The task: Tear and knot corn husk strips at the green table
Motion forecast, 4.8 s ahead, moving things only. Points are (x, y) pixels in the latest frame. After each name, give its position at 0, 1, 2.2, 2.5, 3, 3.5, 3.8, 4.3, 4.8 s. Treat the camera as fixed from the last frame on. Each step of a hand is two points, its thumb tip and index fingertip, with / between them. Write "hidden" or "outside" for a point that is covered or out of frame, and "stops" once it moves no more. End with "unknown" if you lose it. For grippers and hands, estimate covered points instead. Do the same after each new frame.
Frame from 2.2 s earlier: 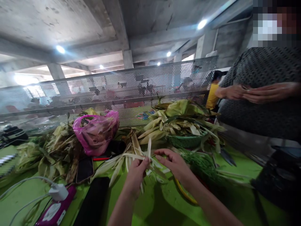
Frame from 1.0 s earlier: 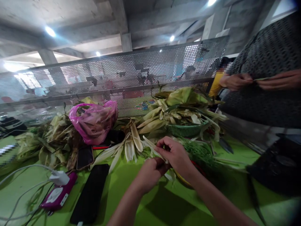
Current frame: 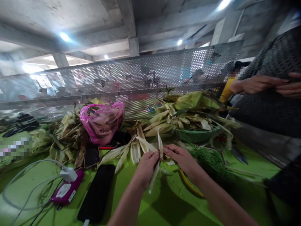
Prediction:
knotted pale corn husk strips: (160, 155) (156, 152) (154, 154) (155, 154) (165, 158) (155, 150) (156, 152) (156, 151) (161, 152)
left hand: (161, 150)/(166, 156) (155, 147)/(159, 148) (153, 146)/(153, 156) (153, 147)/(151, 156) (166, 154)/(162, 163) (153, 146)/(157, 147) (156, 148)/(157, 151) (154, 146)/(156, 152) (164, 155)/(161, 154)
right hand: (162, 148)/(161, 151) (157, 157)/(158, 161) (159, 153)/(160, 154) (162, 151)/(162, 152) (164, 147)/(167, 152) (159, 152)/(158, 154) (159, 152)/(157, 154) (160, 150)/(158, 150) (163, 147)/(163, 148)

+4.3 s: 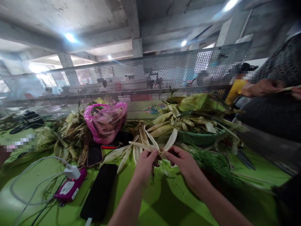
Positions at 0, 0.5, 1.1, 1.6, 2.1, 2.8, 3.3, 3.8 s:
knotted pale corn husk strips: (160, 153) (165, 154) (162, 156) (162, 158) (161, 156) (150, 150) (162, 155) (158, 155)
left hand: (158, 148)/(160, 154) (168, 157)/(165, 156) (163, 154)/(161, 160) (173, 161)/(172, 167) (162, 154)/(162, 160) (149, 146)/(151, 151) (162, 151)/(162, 158) (162, 158)/(159, 161)
right hand: (164, 152)/(162, 152) (167, 149)/(167, 150) (167, 148)/(175, 156) (164, 152)/(165, 157) (166, 151)/(167, 153) (155, 160)/(159, 164) (166, 148)/(169, 154) (156, 167)/(149, 166)

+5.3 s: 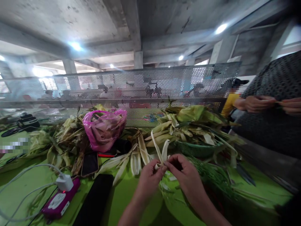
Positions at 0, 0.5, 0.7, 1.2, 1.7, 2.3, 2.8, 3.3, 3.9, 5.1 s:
knotted pale corn husk strips: (162, 164) (155, 162) (156, 163) (162, 167) (166, 169) (162, 168) (162, 168) (162, 168) (162, 168) (147, 160)
left hand: (167, 166)/(164, 170) (155, 159)/(152, 164) (156, 161)/(152, 167) (168, 174)/(167, 175) (167, 174)/(169, 177) (162, 176)/(161, 179) (162, 175)/(160, 179) (163, 176)/(160, 180) (162, 175)/(159, 179) (151, 156)/(153, 157)
right hand: (166, 161)/(168, 164) (161, 162)/(159, 168) (164, 163)/(163, 161) (165, 164)/(167, 165) (168, 160)/(166, 159) (166, 166)/(168, 169) (170, 166)/(170, 169) (170, 169)/(169, 173) (168, 170)/(168, 174) (153, 178)/(149, 175)

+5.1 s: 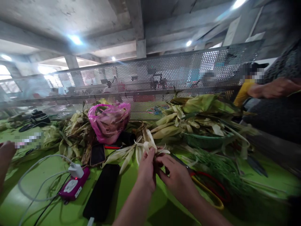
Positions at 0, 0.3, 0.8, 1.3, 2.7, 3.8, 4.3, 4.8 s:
knotted pale corn husk strips: (152, 151) (156, 152) (148, 149) (159, 153) (172, 159) (169, 160) (162, 156) (160, 153)
left hand: (156, 147)/(158, 148) (158, 149)/(162, 150) (147, 144)/(149, 147) (160, 149)/(161, 153) (182, 167)/(184, 168) (167, 156)/(174, 162) (161, 151)/(161, 154) (159, 149)/(161, 149)
right hand: (158, 167)/(154, 165) (161, 165)/(159, 163) (165, 179)/(163, 183) (167, 155)/(167, 157) (172, 154)/(172, 158) (174, 149)/(175, 155) (168, 156)/(171, 162) (168, 155)/(171, 158)

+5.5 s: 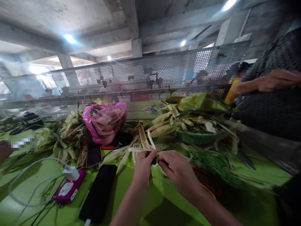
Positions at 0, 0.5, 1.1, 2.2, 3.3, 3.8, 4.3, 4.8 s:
knotted pale corn husk strips: (155, 153) (161, 151) (165, 153) (156, 152) (164, 152) (164, 153) (166, 156) (169, 158)
left hand: (157, 149)/(158, 152) (162, 149)/(164, 146) (167, 157)/(164, 154) (156, 148)/(156, 147) (166, 157)/(167, 157) (165, 154)/(166, 162) (167, 156)/(168, 163) (173, 160)/(174, 165)
right hand: (160, 161)/(162, 167) (162, 152)/(163, 148) (165, 153)/(167, 157) (160, 153)/(158, 154) (164, 151)/(164, 152) (165, 150)/(166, 154) (165, 151)/(165, 151) (165, 150)/(166, 151)

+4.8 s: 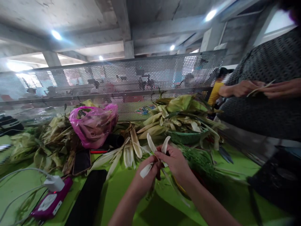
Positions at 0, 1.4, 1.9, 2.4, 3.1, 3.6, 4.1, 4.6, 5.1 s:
knotted pale corn husk strips: (159, 158) (143, 154) (148, 155) (145, 153) (153, 154) (147, 152) (150, 156) (154, 159) (156, 161)
left hand: (162, 160)/(164, 165) (148, 154)/(146, 162) (150, 156)/(150, 157) (147, 150)/(146, 156) (159, 156)/(156, 161) (148, 150)/(147, 156) (156, 159)/(154, 165) (161, 164)/(161, 169) (162, 169)/(162, 171)
right hand: (155, 151)/(156, 152) (148, 164)/(143, 156) (157, 155)/(155, 154) (158, 160)/(147, 152) (157, 150)/(159, 154) (155, 151)/(154, 151) (155, 153)/(153, 155) (157, 149)/(155, 149) (157, 151)/(156, 147)

